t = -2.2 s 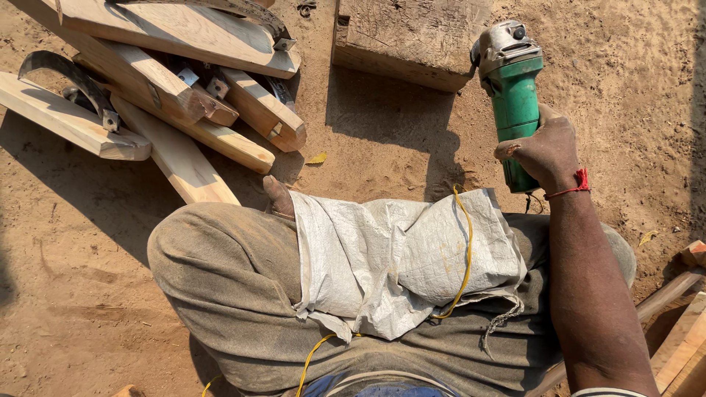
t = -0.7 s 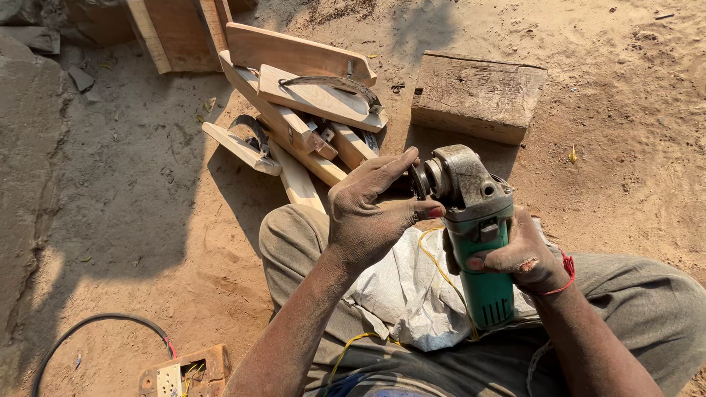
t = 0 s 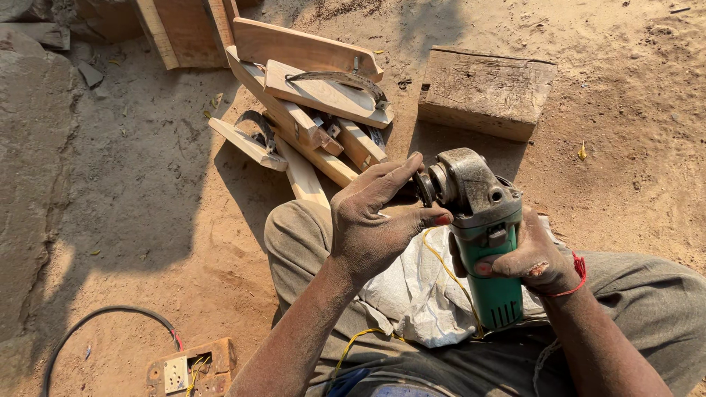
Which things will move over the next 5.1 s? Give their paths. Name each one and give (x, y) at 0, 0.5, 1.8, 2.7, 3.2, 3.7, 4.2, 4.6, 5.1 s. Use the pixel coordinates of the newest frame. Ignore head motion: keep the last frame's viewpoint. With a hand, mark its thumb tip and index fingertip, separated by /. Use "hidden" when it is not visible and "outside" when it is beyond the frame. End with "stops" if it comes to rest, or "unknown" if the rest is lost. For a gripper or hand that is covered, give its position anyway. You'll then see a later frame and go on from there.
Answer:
green angle grinder: (488, 235) (494, 234) (503, 231) stops
left hand: (444, 220)/(421, 157) (457, 223)/(433, 153) (467, 222)/(441, 147) (477, 219)/(445, 150) (455, 216)/(438, 145) (465, 192)/(421, 186) (454, 212)/(451, 148) (468, 208)/(436, 149) (472, 208)/(443, 143)
right hand: (487, 270)/(456, 225) (493, 271)/(463, 219) (501, 269)/(474, 207) (497, 272)/(470, 209) (508, 271)/(467, 216) (508, 263)/(469, 214) (506, 263)/(469, 215) stops

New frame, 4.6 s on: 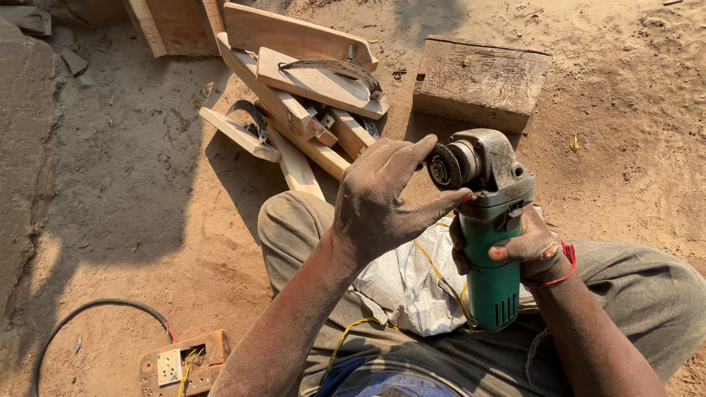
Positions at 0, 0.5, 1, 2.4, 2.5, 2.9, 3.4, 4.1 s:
left hand: (464, 198)/(433, 138) (468, 197)/(440, 132) (468, 197)/(442, 133) (459, 199)/(450, 131) (460, 201)/(448, 136) (460, 203)/(443, 137) (465, 208)/(447, 139) (456, 206)/(439, 140)

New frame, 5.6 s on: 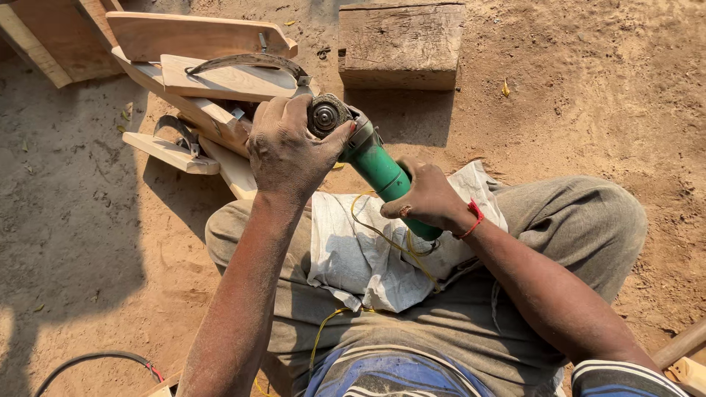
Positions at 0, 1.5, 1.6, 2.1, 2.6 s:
green angle grinder: (372, 161) (551, 137) (557, 106) (491, 101) (631, 187)
white woven sack: (392, 245) (401, 185) (399, 179) (385, 170) (350, 177)
yellow electrical wire: (406, 250) (406, 250) (406, 250) (406, 250) (83, 251)
left hand: (348, 121)/(313, 98) (326, 116)/(320, 116) (332, 113)/(323, 114) (411, 214)/(404, 177) (121, 167)/(140, 177)
right hand: (389, 212)/(394, 175) (506, 140)/(533, 104) (506, 140)/(535, 105) (470, 155)/(496, 110) (603, 214)/(603, 148)

